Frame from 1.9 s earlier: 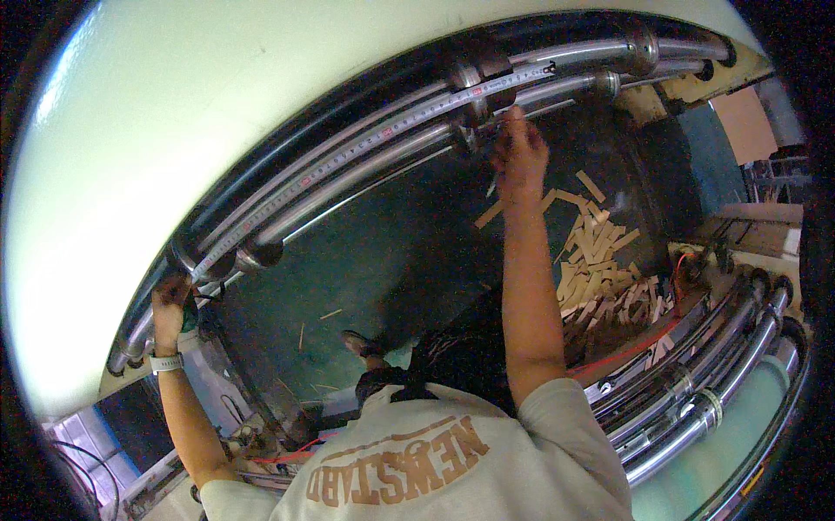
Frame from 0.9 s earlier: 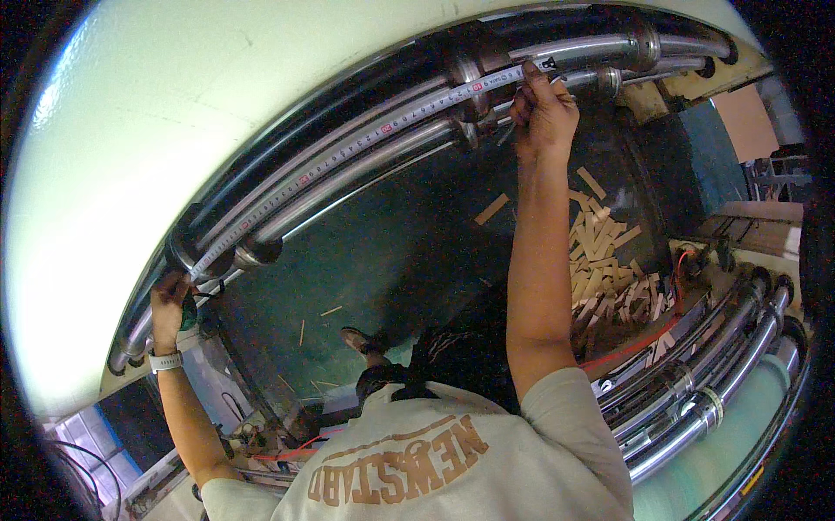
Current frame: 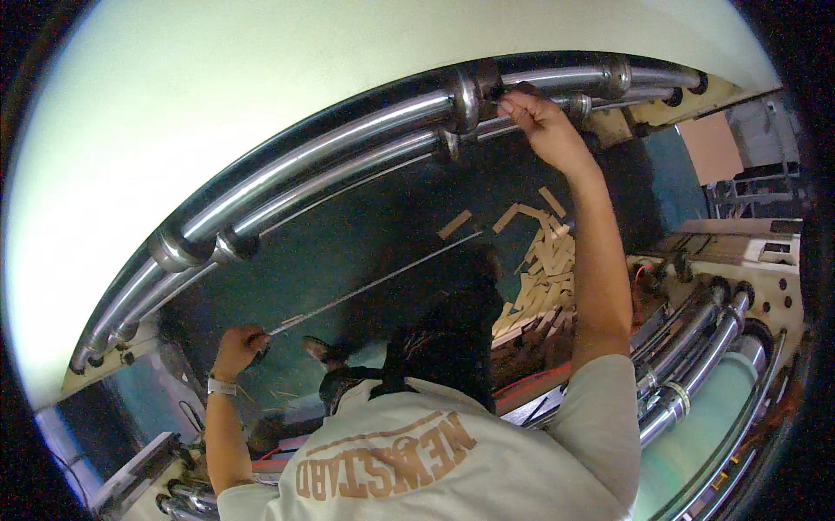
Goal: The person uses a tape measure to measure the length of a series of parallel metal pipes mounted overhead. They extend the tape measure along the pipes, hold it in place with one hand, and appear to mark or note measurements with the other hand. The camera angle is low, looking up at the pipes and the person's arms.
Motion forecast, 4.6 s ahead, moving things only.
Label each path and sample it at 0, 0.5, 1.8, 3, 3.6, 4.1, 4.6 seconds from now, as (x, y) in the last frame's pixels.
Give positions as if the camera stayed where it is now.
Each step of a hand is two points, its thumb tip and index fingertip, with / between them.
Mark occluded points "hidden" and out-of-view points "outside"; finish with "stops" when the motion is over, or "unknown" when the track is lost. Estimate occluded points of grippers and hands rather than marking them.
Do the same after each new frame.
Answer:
green tape measure with white blade: (260, 346) (262, 349) (214, 329) (245, 248) stops
left hand: (261, 338)/(257, 339) (272, 334)/(268, 335) (223, 305)/(220, 309) (225, 245)/(226, 239) stops
right hand: (508, 110)/(502, 105) (508, 101)/(505, 94) (513, 143)/(503, 148) (526, 102)/(522, 112) (525, 104)/(519, 114) (517, 107)/(516, 122) (524, 109)/(521, 118)

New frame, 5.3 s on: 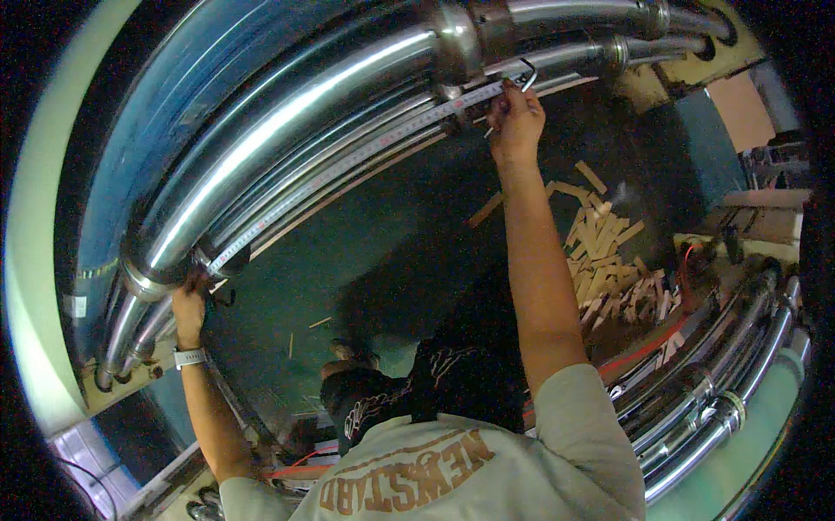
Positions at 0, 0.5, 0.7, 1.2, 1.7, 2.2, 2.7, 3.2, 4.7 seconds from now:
green tape measure with white blade: (209, 297) (213, 292) (213, 304) (205, 309) (205, 307) (205, 310) (208, 301) (188, 331) (193, 309)
metal hex key: (517, 91) (513, 93) (513, 91) (505, 129) (476, 129) (510, 120) (529, 74) (494, 93) (545, 76)
left hand: (201, 276)/(200, 273) (202, 277)/(203, 274) (202, 276)/(203, 275) (202, 278)/(204, 279) (201, 276)/(205, 278) (202, 278)/(204, 278) (203, 277)/(206, 277) (202, 297)/(207, 304) (181, 306)/(187, 314)
right hand: (507, 84)/(510, 93) (500, 83)/(504, 89) (502, 83)/(503, 89) (507, 130)/(490, 137) (478, 133)/(462, 141) (498, 115)/(493, 136) (524, 75)/(524, 85) (479, 96)/(485, 103) (531, 67)/(532, 74)

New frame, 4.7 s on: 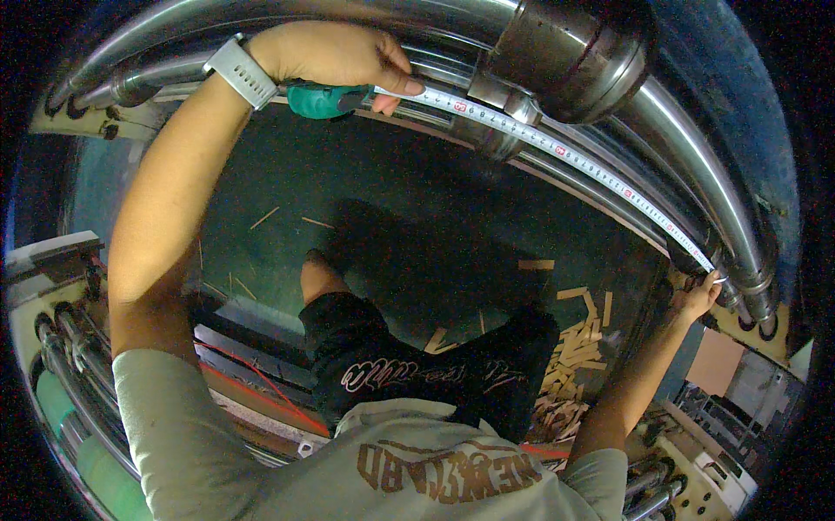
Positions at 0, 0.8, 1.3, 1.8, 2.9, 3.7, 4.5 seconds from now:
green tape measure with white blade: (326, 100) (321, 98) (297, 135) (371, 16) (279, 70) (265, 54) (280, 50)
metal hex key: (716, 280) (715, 280) (700, 268) (742, 285) (750, 291) stops
left hand: (424, 95)/(384, 106) (427, 97)/(388, 111) (388, 133)/(363, 138) (392, 32)/(363, 48) (422, 17)/(381, 38) (404, 13)/(363, 33) (426, 9)/(383, 31)
right hand: (718, 272)/(711, 271) (717, 271)/(709, 269) (694, 265)/(689, 271) (741, 277)/(735, 280) (751, 282)/(748, 275) stops

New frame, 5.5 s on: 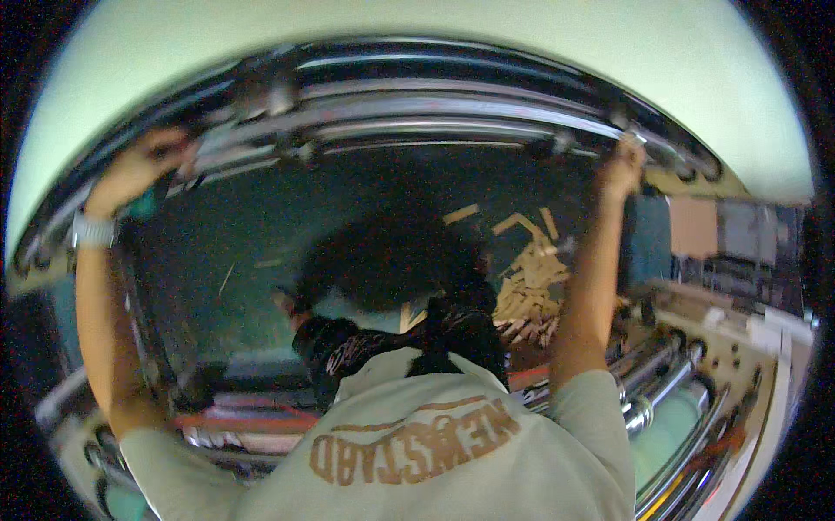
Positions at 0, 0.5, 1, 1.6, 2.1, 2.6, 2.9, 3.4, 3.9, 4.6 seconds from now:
green tape measure with white blade: (146, 201) (319, 326) (380, 344) (388, 309) (384, 320) (382, 309) (373, 308) (373, 307) (364, 308) (338, 303)
metal hex key: (603, 185) (583, 206) (606, 237) (517, 213) (610, 148) (596, 146) (593, 148) (607, 146) stops
left hand: (191, 151)/(186, 161) (340, 296)/(334, 304) (389, 341)/(387, 318) (399, 307)/(395, 299) (398, 307)/(393, 316) (394, 297)/(391, 305) (386, 299)/(381, 305) (389, 296)/(382, 304) (373, 295)/(371, 302) (349, 278)/(347, 287)
right hand: (621, 140)/(624, 137) (577, 199)/(572, 206) (607, 232)/(595, 234) (512, 219)/(498, 230) (612, 150)/(600, 150) (608, 142)/(597, 141) (608, 142)/(596, 142) (611, 146)/(603, 156) stops

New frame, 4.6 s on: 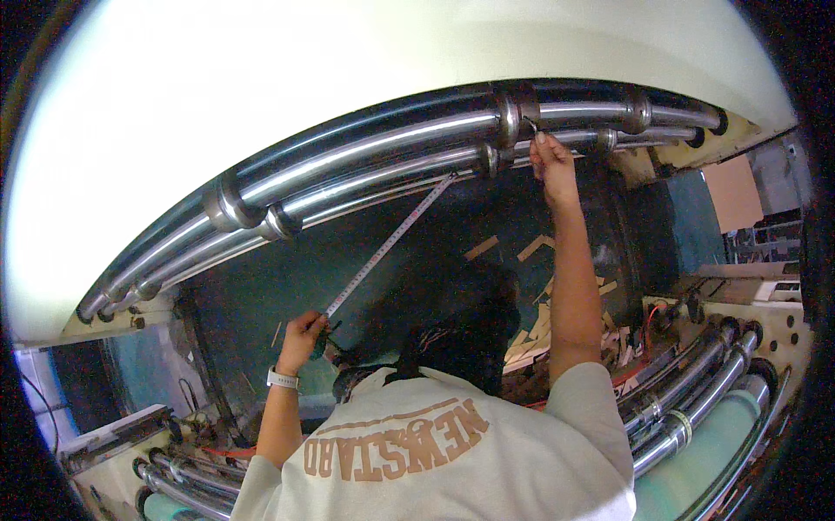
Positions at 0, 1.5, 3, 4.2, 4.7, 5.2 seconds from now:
green tape measure with white blade: (317, 339) (271, 233) (276, 220) (286, 210) (285, 210) (278, 211)
left hand: (323, 318)/(325, 326) (285, 218)/(279, 226) (284, 212)/(283, 214) (280, 212)/(281, 213) stops

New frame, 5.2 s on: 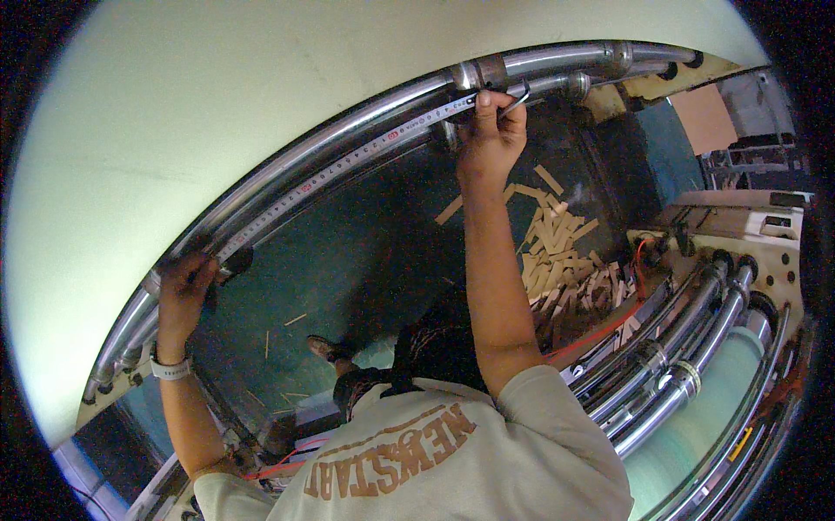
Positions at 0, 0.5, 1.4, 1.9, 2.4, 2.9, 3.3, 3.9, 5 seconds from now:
green tape measure with white blade: (209, 283) (206, 281) (200, 287) (195, 297) (190, 320) (205, 282) (201, 283) (165, 326) (157, 338)
metal hex key: (515, 104) (515, 103) (514, 101) (519, 97) (538, 98) (556, 86) (549, 85) (524, 106) (463, 143)
left hand: (213, 264)/(215, 268) (213, 264)/(215, 263) (209, 264)/(211, 270) (207, 276)/(207, 274) (179, 300)/(180, 299) (175, 277)/(176, 276) (172, 277)/(173, 274) (163, 291)/(164, 290) (163, 293)/(164, 294)
right hand: (485, 95)/(487, 102) (486, 94)/(487, 102) (486, 90)/(487, 98) (490, 91)/(492, 94) (516, 82)/(516, 87) (533, 71)/(537, 73) (524, 71)/(530, 71) (520, 90)/(516, 100) (484, 105)/(463, 111)

